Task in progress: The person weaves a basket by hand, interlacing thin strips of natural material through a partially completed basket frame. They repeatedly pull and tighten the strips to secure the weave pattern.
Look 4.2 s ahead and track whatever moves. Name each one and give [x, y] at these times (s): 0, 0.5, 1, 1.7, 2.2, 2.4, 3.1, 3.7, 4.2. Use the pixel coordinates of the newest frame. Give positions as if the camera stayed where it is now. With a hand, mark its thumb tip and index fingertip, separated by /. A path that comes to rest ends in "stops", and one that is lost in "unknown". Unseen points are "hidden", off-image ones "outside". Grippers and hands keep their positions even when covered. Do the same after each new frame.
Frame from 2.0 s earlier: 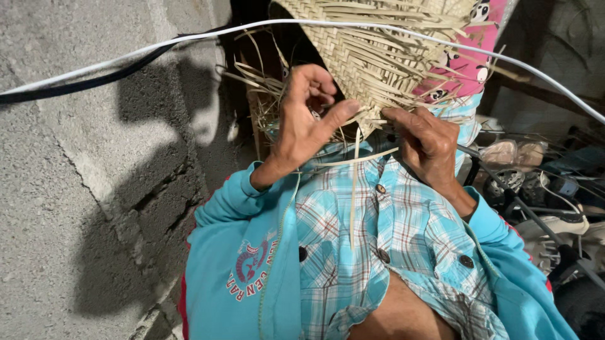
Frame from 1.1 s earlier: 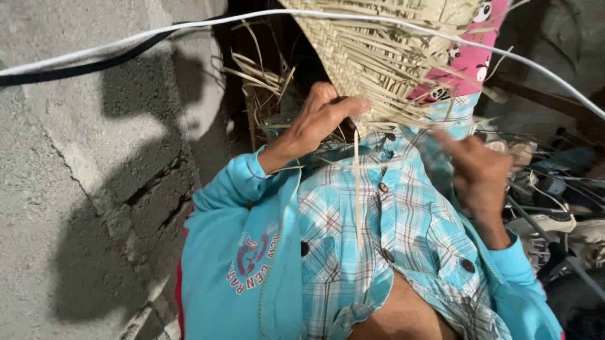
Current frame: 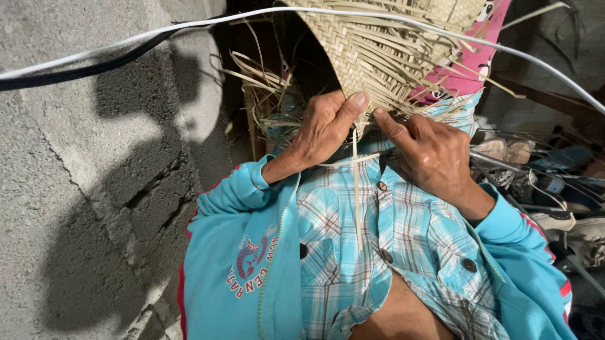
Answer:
thin metal weaving tool: [477, 156] [457, 149] [459, 147] [458, 146] [458, 145] [457, 146] hidden hidden hidden
long straw strip: [348, 162] [348, 162] [344, 117] [352, 120] [326, 132] [310, 140] [336, 165] [338, 161] [340, 158]
left hand: [361, 97]/[370, 99] [362, 94]/[370, 111] [341, 116]/[342, 111] [353, 121]/[356, 114] [277, 166]/[287, 174] [244, 175]/[253, 182] [354, 108]/[348, 111] [358, 107]/[347, 112] [363, 103]/[352, 103]
right hand: [399, 145]/[378, 110] [390, 124]/[383, 115] [384, 120]/[386, 114] [380, 117]/[385, 113] [382, 116]/[388, 110] [381, 115]/[387, 110] [384, 116]/[389, 114] [386, 111]/[391, 111] [387, 109]/[390, 108]

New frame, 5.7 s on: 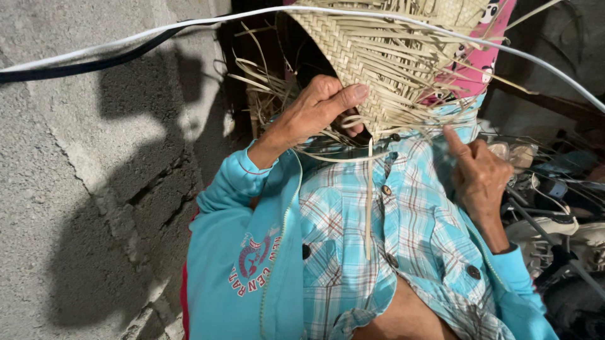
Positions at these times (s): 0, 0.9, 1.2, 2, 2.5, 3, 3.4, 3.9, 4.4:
partly woven straw basket: [388, 52] [387, 45] [396, 45] [399, 41] stops
thin metal weaving tool: hidden hidden hidden [490, 156] [478, 146] [473, 143] [471, 147] [472, 148] hidden
long straw strip: hidden hidden [329, 78] [329, 69] [321, 73] [367, 152] [376, 154] [378, 145] [372, 137]
left hand: [363, 90]/[363, 115] [394, 113]/[384, 81] [379, 91]/[381, 88] [385, 92]/[364, 119] [379, 92]/[372, 114] [376, 102]/[377, 78] [400, 142]/[407, 125] [370, 108]/[370, 103] [377, 98]/[370, 97]
right hand: [462, 156]/[448, 127] [572, 179]/outside [511, 150]/[550, 117] [418, 132]/[405, 102] [409, 126]/[401, 100] [405, 118]/[399, 103] [403, 120]/[399, 107] [406, 116]/[400, 102] [402, 109]/[402, 105]

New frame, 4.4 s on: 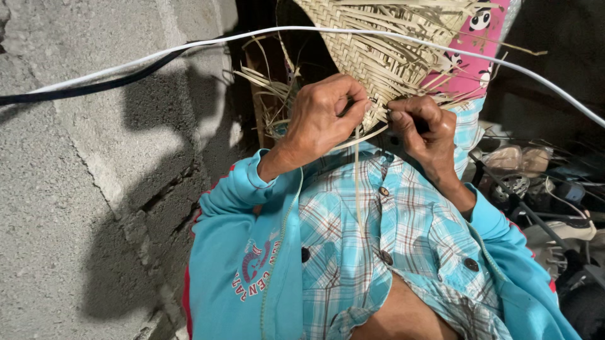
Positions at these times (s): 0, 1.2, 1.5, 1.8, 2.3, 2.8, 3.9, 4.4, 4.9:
partly woven straw basket: [383, 47] [391, 44] [391, 45] [389, 45] [382, 51] [382, 52] [380, 50] [383, 48] [385, 30]
thin metal weaving tool: hidden hidden hidden [466, 141] [476, 155] hidden [493, 154] [470, 150] [474, 144]
left hand: [366, 102]/[359, 102] [373, 100]/[368, 98] [374, 98]/[368, 95] [378, 97]/[365, 93] [336, 79]/[326, 79] [348, 77]/[357, 96] [370, 100]/[375, 103] [368, 99]/[370, 111] [371, 100]/[372, 107]
right hand: [393, 113]/[394, 108] [395, 109]/[397, 106] [395, 108]/[397, 106] [400, 112]/[392, 97] [412, 133]/[391, 111] [473, 157]/[461, 129] [415, 138]/[389, 107] [402, 136]/[385, 105] [395, 122]/[396, 108]

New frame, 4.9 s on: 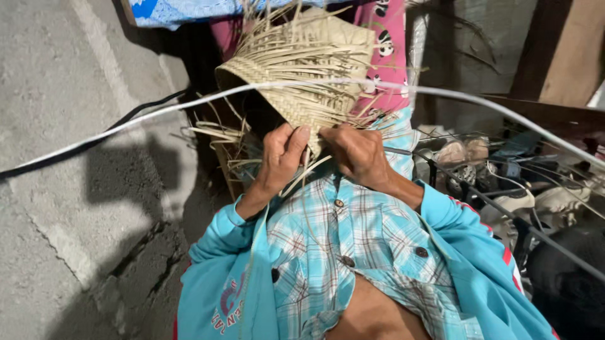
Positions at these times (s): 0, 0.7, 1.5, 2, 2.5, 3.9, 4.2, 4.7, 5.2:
long straw strip: [307, 171] [302, 138] [300, 142] [221, 194] [217, 171] [297, 133] [301, 134] [305, 134] [307, 134]
left hand: [306, 131]/[310, 137] [292, 140]/[292, 133] [303, 144]/[305, 135] [68, 284]/[59, 271] [5, 335]/outside [297, 135]/[293, 130] [305, 134]/[296, 133] [304, 131]/[298, 129] [304, 129]/[299, 128]
right hand: [332, 146]/[327, 135] [325, 138]/[324, 133] [328, 136]/[328, 130] [331, 134]/[334, 129] [332, 133]/[334, 128] [331, 132]/[334, 127] [330, 131]/[335, 128] stops

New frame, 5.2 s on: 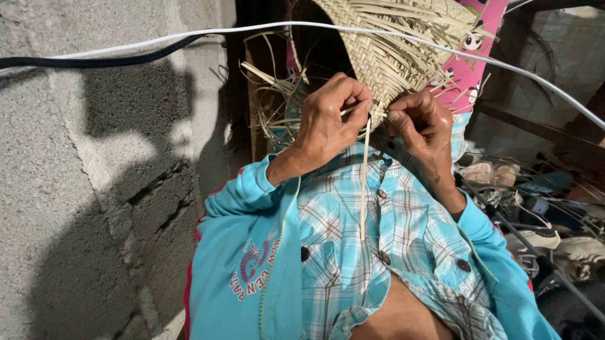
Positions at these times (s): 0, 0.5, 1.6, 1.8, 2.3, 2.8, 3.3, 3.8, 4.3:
partly woven straw basket: [392, 45] [393, 46] [390, 49] [388, 52] stops
thin metal weaving tool: hidden hidden [457, 154] [471, 168] [396, 145] [440, 156] [481, 166] [482, 168] [462, 153]
long straw strip: [372, 108] [377, 107] [283, 125] [298, 86] [298, 65] [298, 61] [306, 62] [306, 60] [300, 69]
left hand: [367, 102]/[364, 99] [377, 104]/[369, 100] [381, 110]/[383, 108] [377, 105]/[380, 101] [384, 112]/[378, 102] [384, 115]/[379, 102] [375, 104]/[377, 106] [376, 104]/[378, 103] [373, 106]/[362, 126]
right hand: [394, 112]/[399, 114] [392, 111]/[398, 110] [405, 130]/[392, 105] [415, 139]/[397, 114] [431, 165]/[415, 144] [404, 138]/[405, 133] [414, 133]/[409, 120] [415, 134]/[411, 120] [400, 121]/[405, 117]

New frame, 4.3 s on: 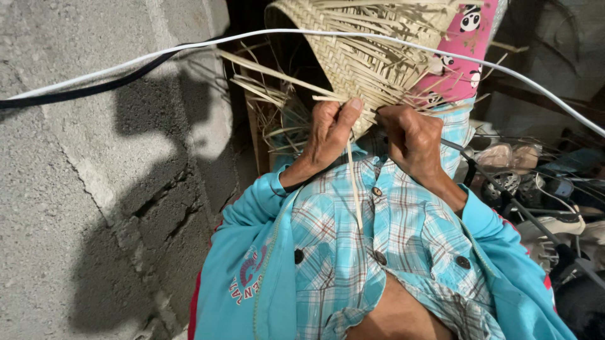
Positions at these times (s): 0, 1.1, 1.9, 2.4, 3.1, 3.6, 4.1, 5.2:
thin metal weaving tool: [452, 144] [449, 145] hidden hidden [451, 149] [469, 167] [516, 200] hidden
long straw strip: [279, 75] [277, 70] [277, 62] [277, 62] [277, 62] [275, 72] [297, 89] hidden
left hand: [358, 103]/[350, 124] [368, 124]/[373, 112] [355, 108]/[350, 106] [358, 108]/[350, 104] [347, 126]/[334, 112] [367, 116]/[370, 110] [368, 117]/[371, 110] [358, 113]/[367, 104]
right hand: [387, 116]/[389, 112] [376, 116]/[382, 111] [381, 112]/[384, 113] [381, 112]/[384, 112] [394, 127]/[377, 104] [406, 137]/[385, 115] [456, 160]/[444, 138] outside

